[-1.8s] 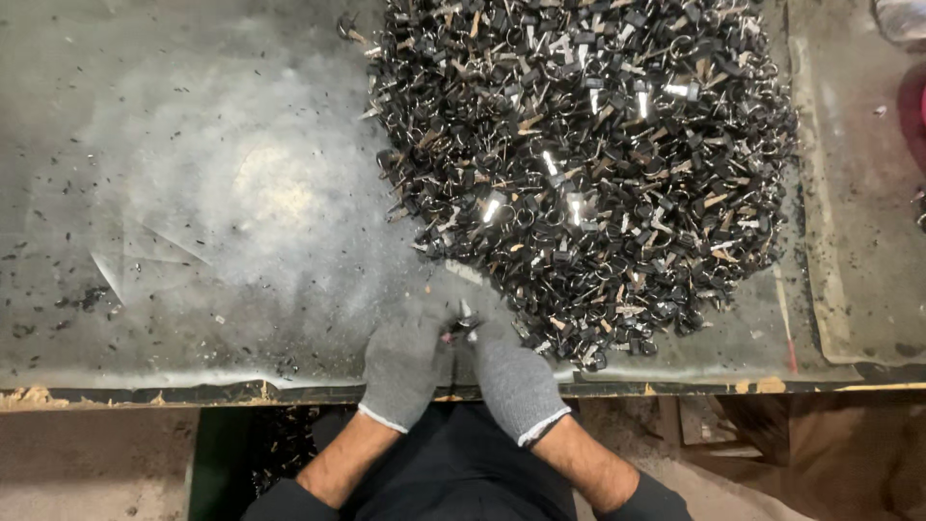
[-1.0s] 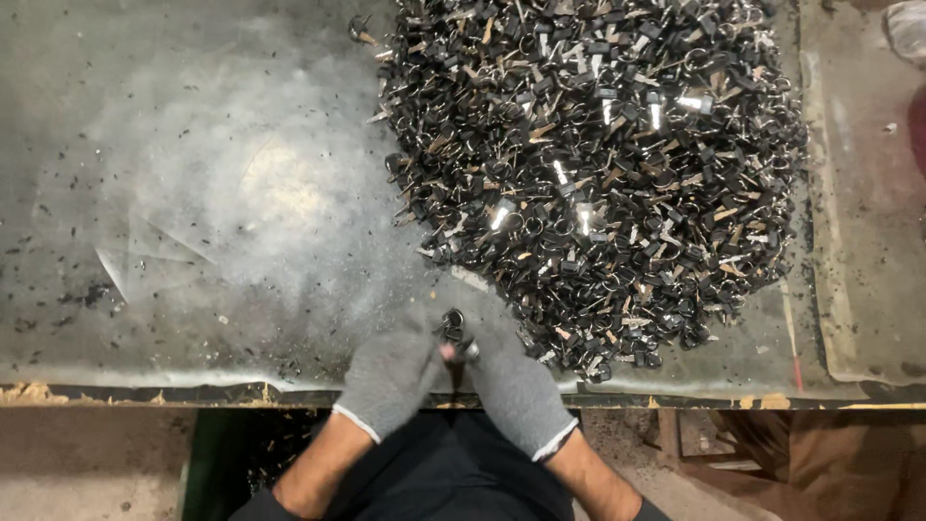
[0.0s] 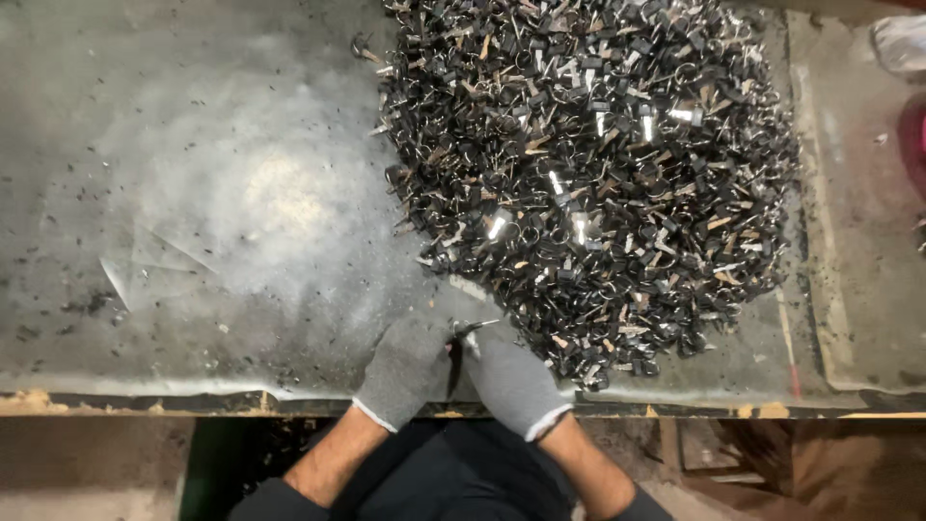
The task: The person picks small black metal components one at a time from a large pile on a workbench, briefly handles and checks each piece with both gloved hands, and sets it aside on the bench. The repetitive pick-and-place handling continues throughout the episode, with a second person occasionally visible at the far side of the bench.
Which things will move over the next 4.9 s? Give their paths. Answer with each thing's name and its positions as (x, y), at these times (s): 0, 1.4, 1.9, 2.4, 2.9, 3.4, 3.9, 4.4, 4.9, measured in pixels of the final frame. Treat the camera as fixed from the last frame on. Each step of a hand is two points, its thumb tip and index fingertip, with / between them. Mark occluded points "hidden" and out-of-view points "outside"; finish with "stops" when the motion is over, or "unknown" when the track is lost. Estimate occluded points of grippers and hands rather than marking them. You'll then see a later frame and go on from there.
black-headed keys on a ring: hidden hidden (465, 307) (473, 313) (469, 328) stops
left hand: (443, 346)/(454, 324) (362, 369)/(361, 348) (443, 307)/(439, 293) (478, 343)/(472, 333) (457, 347)/(456, 320) (446, 353)/(451, 334) (447, 352)/(456, 322) (451, 350)/(459, 322) (437, 352)/(459, 324)
right hand: (469, 350)/(476, 336) (466, 378)/(478, 327) (466, 379)/(476, 327) (481, 376)/(495, 319) (474, 369)/(485, 338) (481, 361)/(488, 335) (477, 362)/(485, 347) (473, 357)/(484, 339) (466, 372)/(469, 356)

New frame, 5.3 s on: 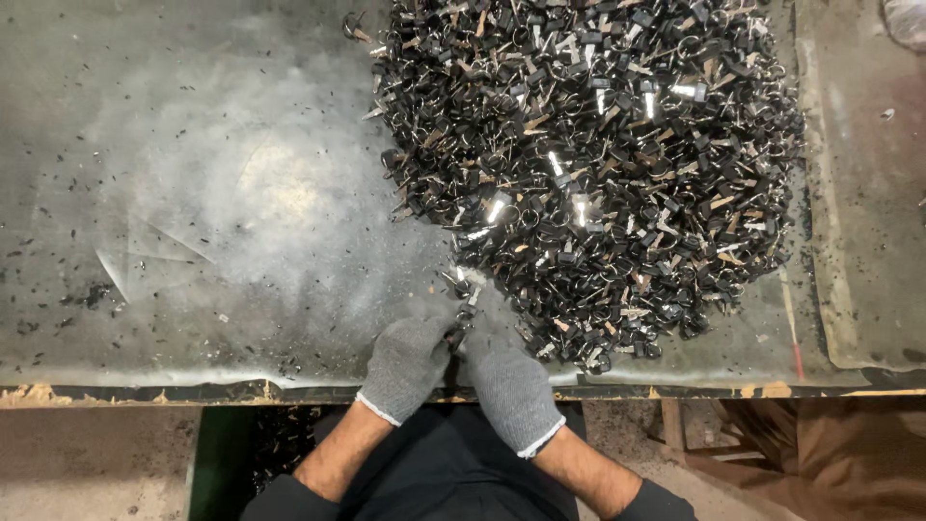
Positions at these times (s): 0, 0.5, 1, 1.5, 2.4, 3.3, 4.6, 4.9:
black-headed keys on a ring: (464, 314) (462, 316) (452, 337) (446, 331) (466, 311) hidden hidden hidden
black-headed keys on a ring: (459, 282) (459, 282) (459, 282) (459, 282) (459, 282) (461, 283) (463, 302) (461, 322)
small metal trimming tool: (474, 328) (475, 325) (482, 332) (488, 339) (466, 330) (462, 342) (469, 323) (440, 363)
left hand: (443, 341)/(454, 317) (443, 339)/(442, 322) (436, 344)/(450, 317) (431, 338)/(421, 302) (447, 340)/(458, 310) (451, 293)/(462, 265) (441, 329)/(456, 307) (458, 306)/(481, 289)
right hand: (483, 355)/(481, 330) (469, 342)/(483, 308) (469, 358)/(478, 349) (480, 352)/(494, 318) (476, 342)/(488, 306) (470, 361)/(474, 303) (473, 342)/(486, 335) (455, 379)/(468, 360)

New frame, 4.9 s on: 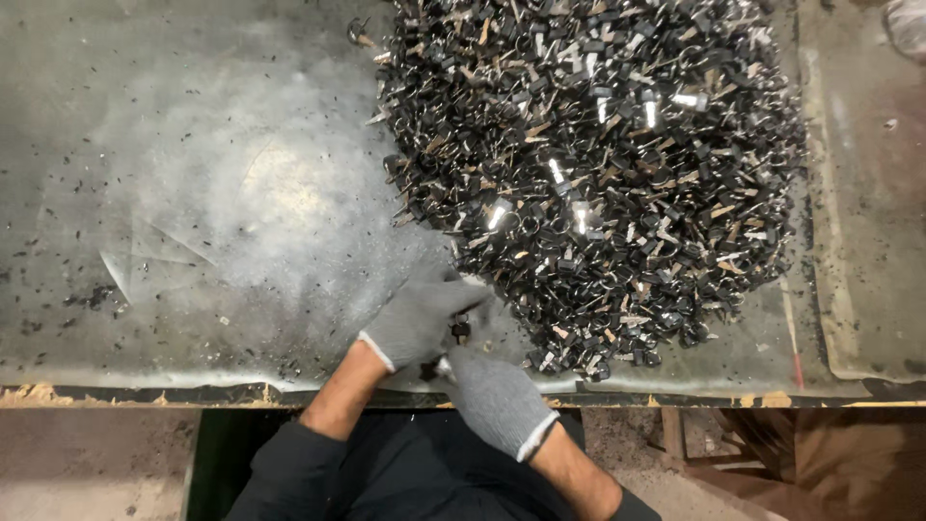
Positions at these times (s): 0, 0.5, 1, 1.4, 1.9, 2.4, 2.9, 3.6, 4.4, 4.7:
black-headed keys on a ring: (462, 327) (457, 316) (457, 316) (459, 309) (454, 308) (456, 313) (454, 316) (463, 328) (462, 310) (465, 308)
small metal trimming tool: (440, 368) (465, 326) (464, 326) (463, 322) (462, 324) (468, 324) (475, 319) (465, 349) (470, 332) (473, 338)
left hand: (458, 311)/(482, 295) (445, 328)/(447, 315) (443, 325)/(444, 315) (440, 327)/(444, 314) (440, 323)/(445, 309) (433, 335)/(444, 306) (438, 340)/(441, 304) (446, 351)/(443, 356) (446, 323)/(437, 308) (441, 343)/(438, 333)
right hand: (455, 384)/(468, 366) (466, 341)/(478, 328) (468, 335)/(473, 314) (474, 339)/(479, 331) (467, 340)/(472, 327) (463, 348)/(475, 345) (460, 336)/(465, 325) (470, 366)/(480, 338) (468, 352)/(479, 339) (475, 353)/(478, 336)

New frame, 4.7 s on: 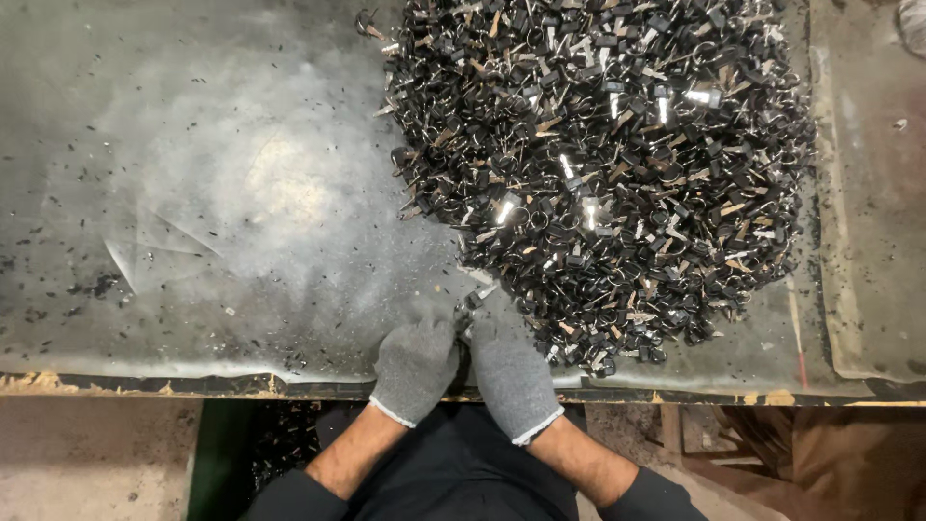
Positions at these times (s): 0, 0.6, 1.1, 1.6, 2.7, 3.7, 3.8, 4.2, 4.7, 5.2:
black-headed keys on a ring: (472, 302) (471, 332) (458, 322) (484, 317) hidden hidden hidden hidden hidden hidden
black-headed keys on a ring: hidden hidden hidden hidden (469, 258) (463, 309) (467, 307) (470, 301) stops
left hand: (447, 337)/(445, 327) (454, 343)/(447, 328) (431, 328)/(423, 316) (470, 332)/(476, 308) (471, 277)/(466, 251) (448, 332)/(448, 312) (445, 328)/(449, 301) (448, 322)/(453, 298) (452, 326)/(457, 302) (447, 328)/(464, 310)
right hand: (482, 348)/(484, 331) (487, 361)/(495, 340) (471, 361)/(484, 333) (491, 366)/(494, 335) (467, 345)/(478, 299) (467, 331)/(479, 300) (480, 337)/(487, 319) (477, 335)/(483, 325) (487, 332)/(490, 313) (470, 350)/(479, 337)

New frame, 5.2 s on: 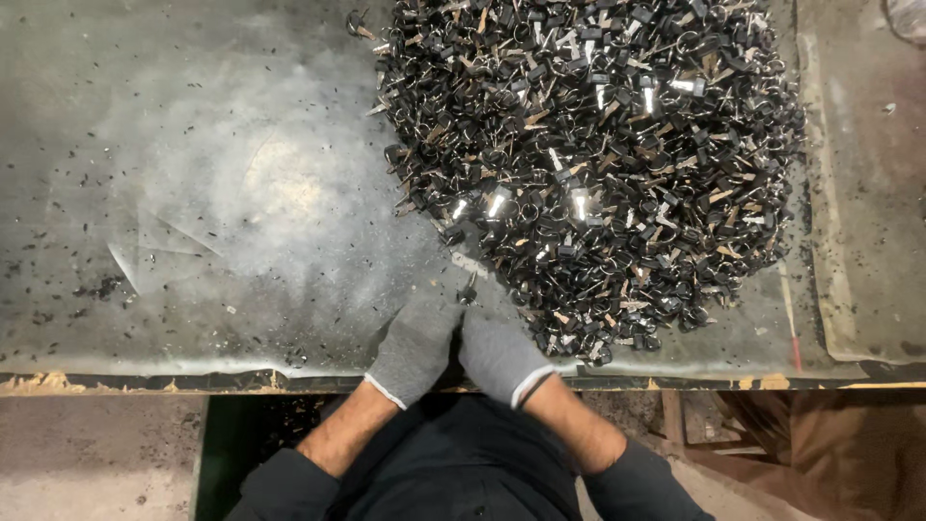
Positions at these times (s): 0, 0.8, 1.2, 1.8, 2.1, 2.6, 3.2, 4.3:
black-headed keys on a ring: (467, 294) (462, 307) (450, 309) (467, 315) (465, 306) (466, 305) (465, 299) (468, 307)
small metal trimming tool: hidden hidden (455, 353) (475, 343) (470, 322) (471, 321) hidden hidden
left hand: (444, 322)/(460, 303) (440, 327)/(459, 307) (439, 307)/(443, 282) (451, 324)/(455, 301) (449, 324)/(452, 307) (449, 323)/(453, 307) (445, 324)/(458, 300) (449, 327)/(444, 302)
right hand: (467, 343)/(476, 330) (468, 347)/(477, 333) (459, 365)/(469, 333) (477, 357)/(486, 317) (466, 337)/(485, 303) (485, 337)/(493, 295) (471, 330)/(479, 311) (477, 334)/(493, 328)

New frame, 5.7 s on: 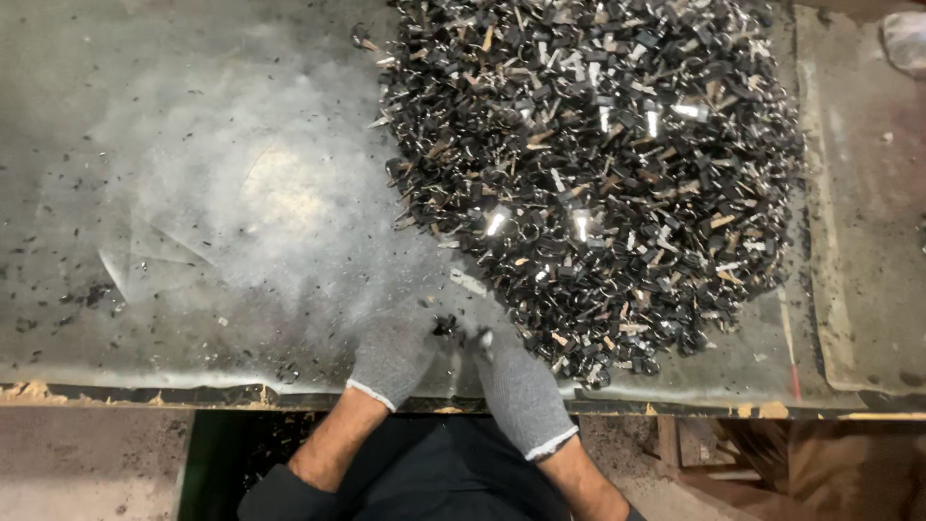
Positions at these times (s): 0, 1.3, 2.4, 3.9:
small metal trimming tool: (485, 339) (468, 345) (457, 369) (463, 328)
right hand: (478, 366)/(479, 333) (470, 365)/(485, 339) (459, 379)/(473, 367) (471, 337)/(476, 312)

